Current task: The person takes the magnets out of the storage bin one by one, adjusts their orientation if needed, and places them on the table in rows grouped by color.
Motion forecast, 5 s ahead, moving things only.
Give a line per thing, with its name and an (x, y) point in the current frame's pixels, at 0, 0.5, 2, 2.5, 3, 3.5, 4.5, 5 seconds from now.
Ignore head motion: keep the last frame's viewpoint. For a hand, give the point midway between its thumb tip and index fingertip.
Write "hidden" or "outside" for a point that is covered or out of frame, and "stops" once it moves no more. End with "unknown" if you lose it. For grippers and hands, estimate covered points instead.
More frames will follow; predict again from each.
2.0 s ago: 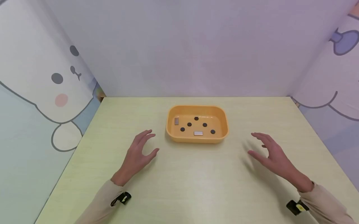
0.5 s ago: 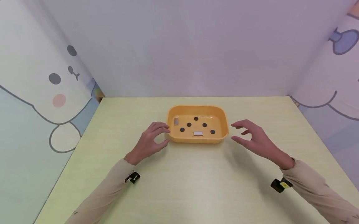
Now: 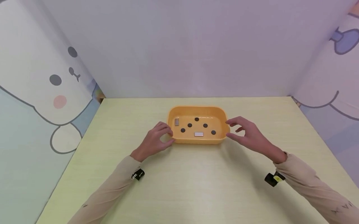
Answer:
right hand: (228, 130) (223, 129) (210, 127) (205, 129) (203, 132) (200, 135) (199, 134) (201, 132)

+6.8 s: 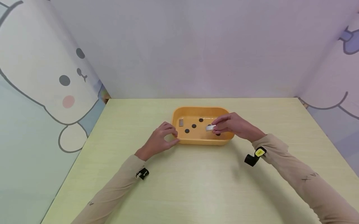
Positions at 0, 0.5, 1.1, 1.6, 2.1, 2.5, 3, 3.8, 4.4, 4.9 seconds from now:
silver rectangular magnet: (211, 128) (217, 123) (223, 120) (228, 117) (233, 116) (234, 115) (236, 114) (237, 115) (238, 117) (237, 119)
right hand: (215, 127) (221, 123) (229, 119) (233, 116) (238, 114) (239, 114) (242, 113) (244, 113) (244, 116) (243, 118)

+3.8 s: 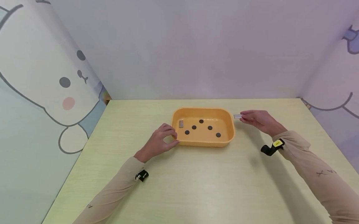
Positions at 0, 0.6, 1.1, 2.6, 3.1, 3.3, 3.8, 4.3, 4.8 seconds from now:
right hand: (245, 115) (245, 117) (244, 119) (245, 121) (246, 122) (247, 120) (247, 115) (239, 112) (229, 109)

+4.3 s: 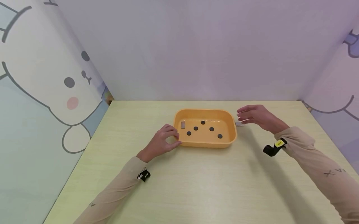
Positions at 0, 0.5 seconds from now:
right hand: (241, 114) (231, 110)

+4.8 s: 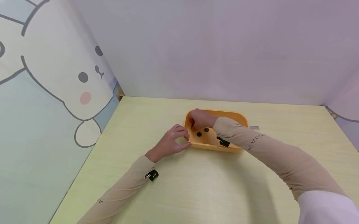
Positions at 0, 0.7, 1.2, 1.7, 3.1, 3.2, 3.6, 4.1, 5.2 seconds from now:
silver rectangular magnet: hidden (191, 129) (193, 131) (194, 131) (198, 126) (199, 126) (203, 125) (207, 124) (218, 121)
right hand: (191, 128) (192, 130) (193, 130) (194, 129) (201, 124) (202, 124) (206, 124) (210, 123) (222, 121)

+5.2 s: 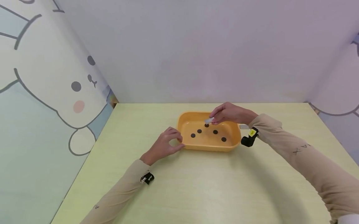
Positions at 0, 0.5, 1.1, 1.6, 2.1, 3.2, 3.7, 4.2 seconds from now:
silver rectangular magnet: (209, 120) (214, 119) (221, 120) (226, 119) (233, 119) (250, 117) (255, 118) (260, 118)
right hand: (213, 119) (217, 119) (224, 119) (230, 118) (237, 118) (256, 117) (262, 118) (268, 117)

